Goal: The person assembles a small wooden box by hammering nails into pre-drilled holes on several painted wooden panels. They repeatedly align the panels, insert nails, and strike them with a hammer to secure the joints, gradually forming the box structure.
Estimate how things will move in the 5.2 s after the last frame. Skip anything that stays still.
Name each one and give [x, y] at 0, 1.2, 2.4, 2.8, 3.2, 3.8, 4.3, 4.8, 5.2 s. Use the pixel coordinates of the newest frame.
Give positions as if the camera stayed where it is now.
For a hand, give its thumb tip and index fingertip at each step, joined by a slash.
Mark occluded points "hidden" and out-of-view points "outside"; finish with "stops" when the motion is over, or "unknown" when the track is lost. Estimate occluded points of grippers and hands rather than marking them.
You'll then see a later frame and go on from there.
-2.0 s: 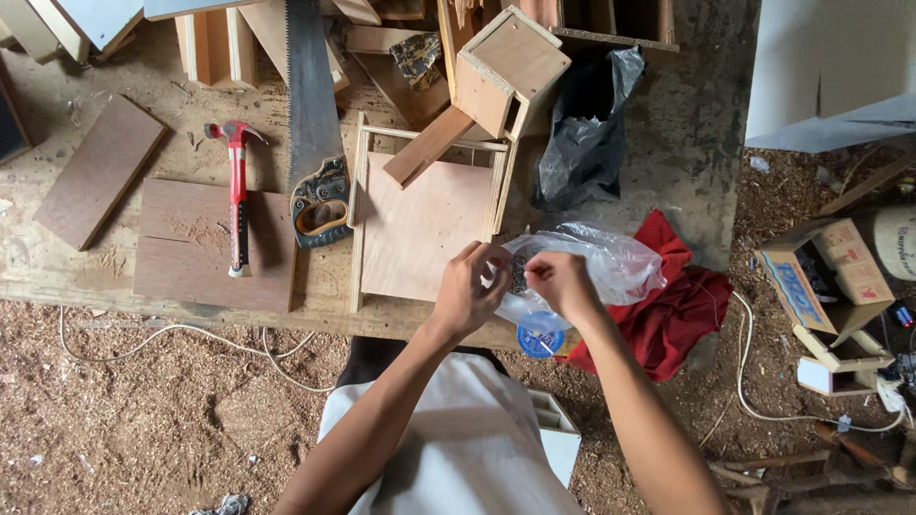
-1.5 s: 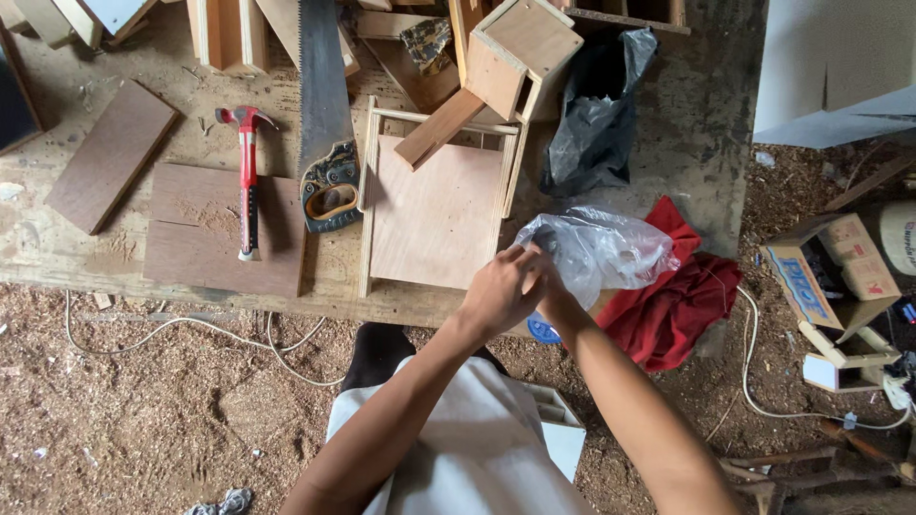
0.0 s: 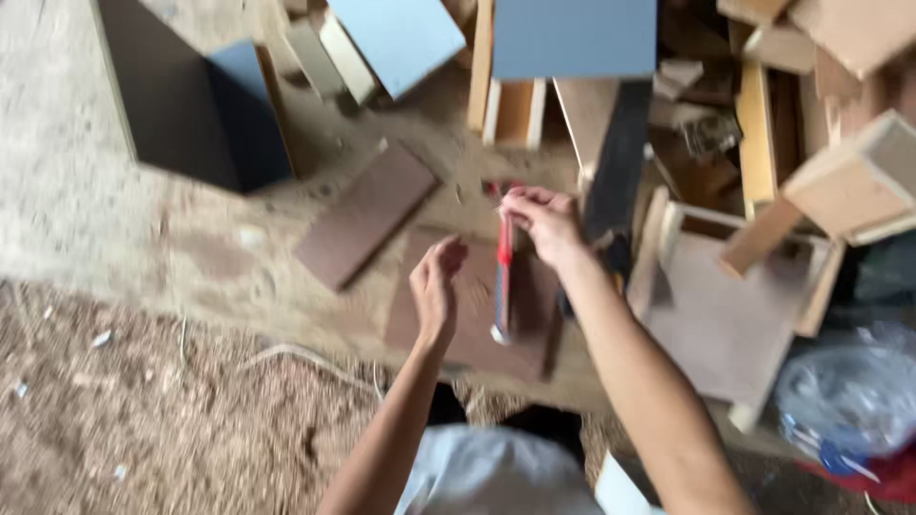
red claw hammer: [504, 255] [504, 255] [427, 283] [359, 304] [357, 302] [359, 296] [343, 290] [335, 286] [338, 283]
bunch of small nails: [511, 205] [469, 172] stops
small steel nail: hidden [412, 229] [320, 267] [317, 268] [318, 268] stops
left hand: [443, 246]/[463, 238] [412, 235]/[412, 225] [323, 273]/[319, 269] stops
right hand: [520, 200]/[518, 196] [425, 229]/[419, 233] [438, 283]/[437, 270] [374, 309]/[374, 296] [370, 310]/[375, 301] [369, 302]/[377, 292] [356, 298]/[362, 280] [350, 294]/[356, 279] [351, 293]/[357, 275]

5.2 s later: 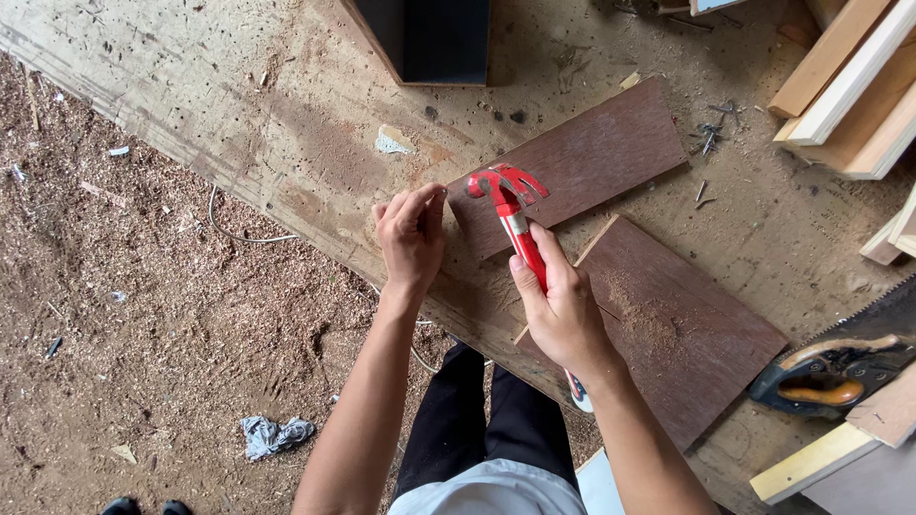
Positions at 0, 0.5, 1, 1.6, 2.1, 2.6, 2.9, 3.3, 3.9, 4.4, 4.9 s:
red claw hammer: [534, 262] [526, 263] [505, 267] [472, 268] [465, 267] [484, 264] [485, 265] [482, 263] [456, 259] [468, 268] [474, 262]
left hand: [442, 194]/[442, 188] [444, 194]/[444, 187] [446, 192]/[444, 188] [442, 195]/[440, 182] [441, 193]/[438, 180] [452, 198]/[436, 174] [458, 198]/[439, 180] [452, 191]/[449, 182] [456, 190]/[449, 189] [457, 193]/[454, 184] [489, 225]/[441, 171]
right hand: [512, 258]/[515, 228] [507, 257]/[512, 223] [496, 259]/[504, 225] [477, 253]/[486, 218] [479, 263]/[485, 234] [497, 255]/[506, 267] [502, 253]/[515, 259] [502, 252]/[512, 261] [488, 252]/[500, 252] [492, 250]/[503, 249] [509, 247]/[522, 256]

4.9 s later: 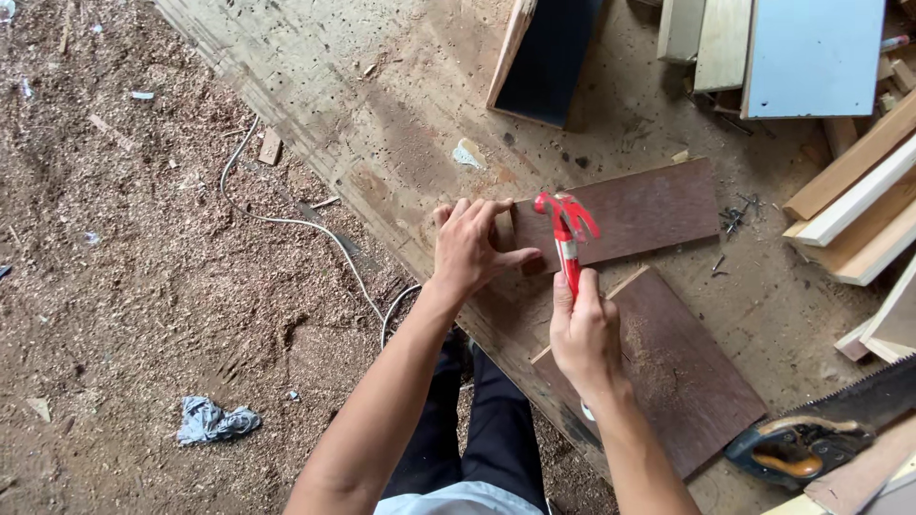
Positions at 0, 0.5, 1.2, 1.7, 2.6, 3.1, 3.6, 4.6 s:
red claw hammer: [571, 279] [576, 291] [556, 272] [586, 283] [701, 397] stops
brown plywood panel with blue-grey back: [615, 216] [615, 216] [615, 216] [615, 216] [600, 225] [639, 228] [717, 236] [660, 100]
L-shaped partly built wooden box with dark inside: [542, 60] [542, 60] [542, 60] [542, 60] [542, 60] [542, 60] outside [565, 119]
left hand: [539, 255]/[507, 198] [538, 252]/[506, 197] [538, 256]/[508, 196] [541, 248]/[509, 190] [546, 308]/[509, 225] [469, 194]/[401, 110] [492, 13]/[481, 14] [544, 298]/[524, 172]
right hand: [563, 278]/[568, 288] [564, 284]/[569, 273] [547, 266]/[550, 276] [574, 277]/[578, 282] [678, 287]/[647, 274] [619, 244]/[597, 253] [706, 262]/[651, 270] [611, 168]/[680, 120]

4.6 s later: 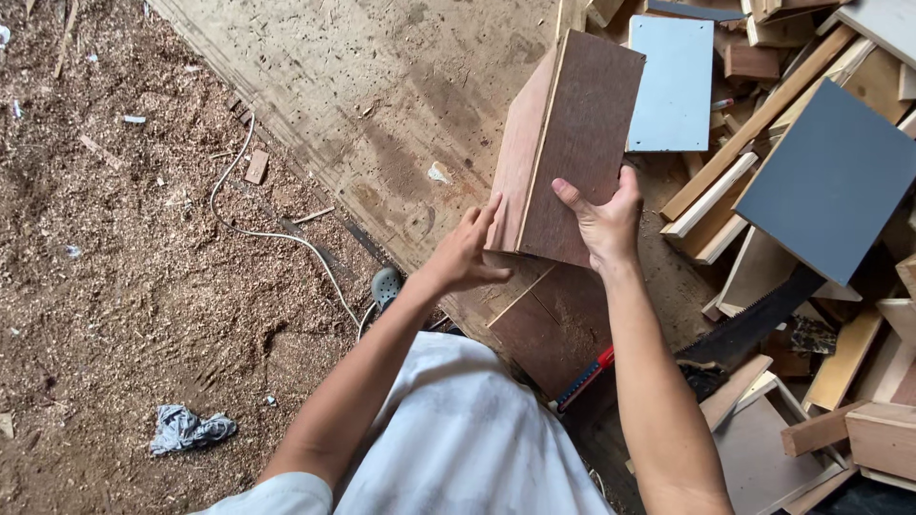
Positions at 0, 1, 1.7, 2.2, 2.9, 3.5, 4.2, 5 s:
red claw hammer: [601, 363] [601, 363] [601, 363] [601, 363] [601, 363] [601, 363] [621, 323] [620, 340]
L-shaped partly built wooden box with dark inside: [524, 157] [518, 144] [521, 142] [523, 135] [527, 138] [534, 133] [533, 132] [526, 133]
left hand: [508, 278]/[496, 190] [544, 175]/[530, 130] [544, 156]/[532, 121] [557, 132]/[534, 105] [558, 132]/[537, 104] [555, 135]/[537, 107] stops
right hand: [557, 186]/[592, 163] [554, 186]/[582, 167] [554, 184]/[587, 165] [556, 180]/[590, 158] [558, 181]/[596, 160] [616, 261]/[630, 283] [619, 305]/[620, 306] [594, 344]/[595, 337]

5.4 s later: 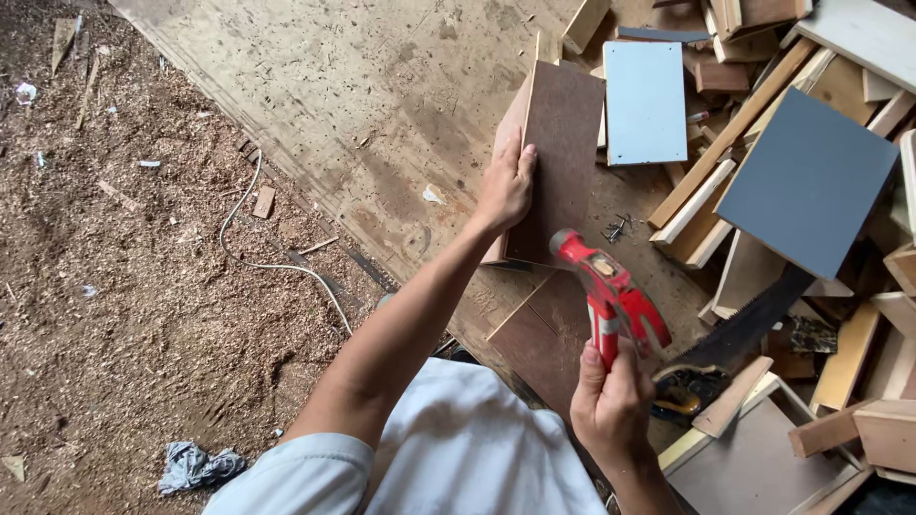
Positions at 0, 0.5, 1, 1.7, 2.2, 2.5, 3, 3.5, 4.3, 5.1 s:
red claw hammer: [605, 329] [617, 333] [573, 318] [625, 346] [557, 314] [553, 315] [559, 318] [603, 349] [604, 323] [619, 356]
L-shaped partly built wooden box with dark inside: [510, 150] [509, 150] [511, 152] [512, 151] [509, 153] [511, 152] [510, 151] [508, 152] [512, 150] [509, 172]
left hand: [530, 146]/[515, 124] [531, 147]/[516, 124] [531, 148]/[518, 125] [533, 147]/[518, 123] [531, 148]/[518, 125] [531, 148]/[516, 124] [531, 148]/[518, 124] [531, 148]/[518, 124] [532, 146]/[520, 122] [472, 145]/[478, 139]
right hand: [591, 349]/[595, 343] [592, 348]/[589, 342] [556, 324]/[567, 329] [595, 357]/[599, 352] [554, 332]/[558, 339] [549, 322]/[555, 330] [554, 330]/[559, 332] [574, 354]/[572, 352] [585, 335]/[574, 342] [610, 342]/[606, 355]

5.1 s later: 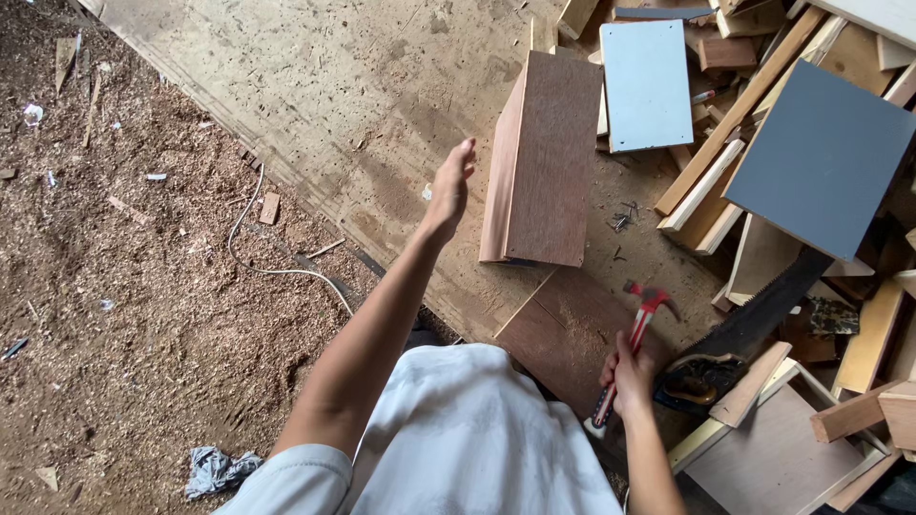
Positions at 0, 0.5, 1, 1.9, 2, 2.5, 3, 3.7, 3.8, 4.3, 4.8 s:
brown plywood panel with blue-grey back: [552, 160] [545, 172] [504, 170] [533, 161] [538, 159] [544, 166] [550, 165] [557, 175] stops
L-shaped partly built wooden box with dark inside: [504, 169] [498, 169] [487, 175] [508, 202] [511, 202] [523, 210] [528, 213] [534, 220] stops
small steel nail: [617, 253] [617, 253] [617, 253] [617, 253] [617, 253] [617, 253] [617, 253] [617, 253] [617, 253] [596, 266] [638, 260]
left hand: [463, 145]/[471, 138] [501, 68]/[513, 58] [447, 63]/[449, 64] [421, 128]/[432, 123] [428, 132]/[427, 125] [410, 153]/[428, 143] [447, 169]/[462, 176] [432, 223]/[425, 211] [485, 256]/[481, 243] [556, 307]/[558, 301] [553, 292]/[556, 291]
right hand: [622, 334]/[618, 348] [608, 358]/[623, 374] [469, 281]/[495, 255] [569, 242]/[572, 228] [575, 239]/[579, 225] [582, 236]/[589, 219] [588, 235]/[594, 220] [622, 264]/[626, 257] [614, 278]/[614, 274] [579, 266]/[583, 267] [617, 265]/[614, 265]

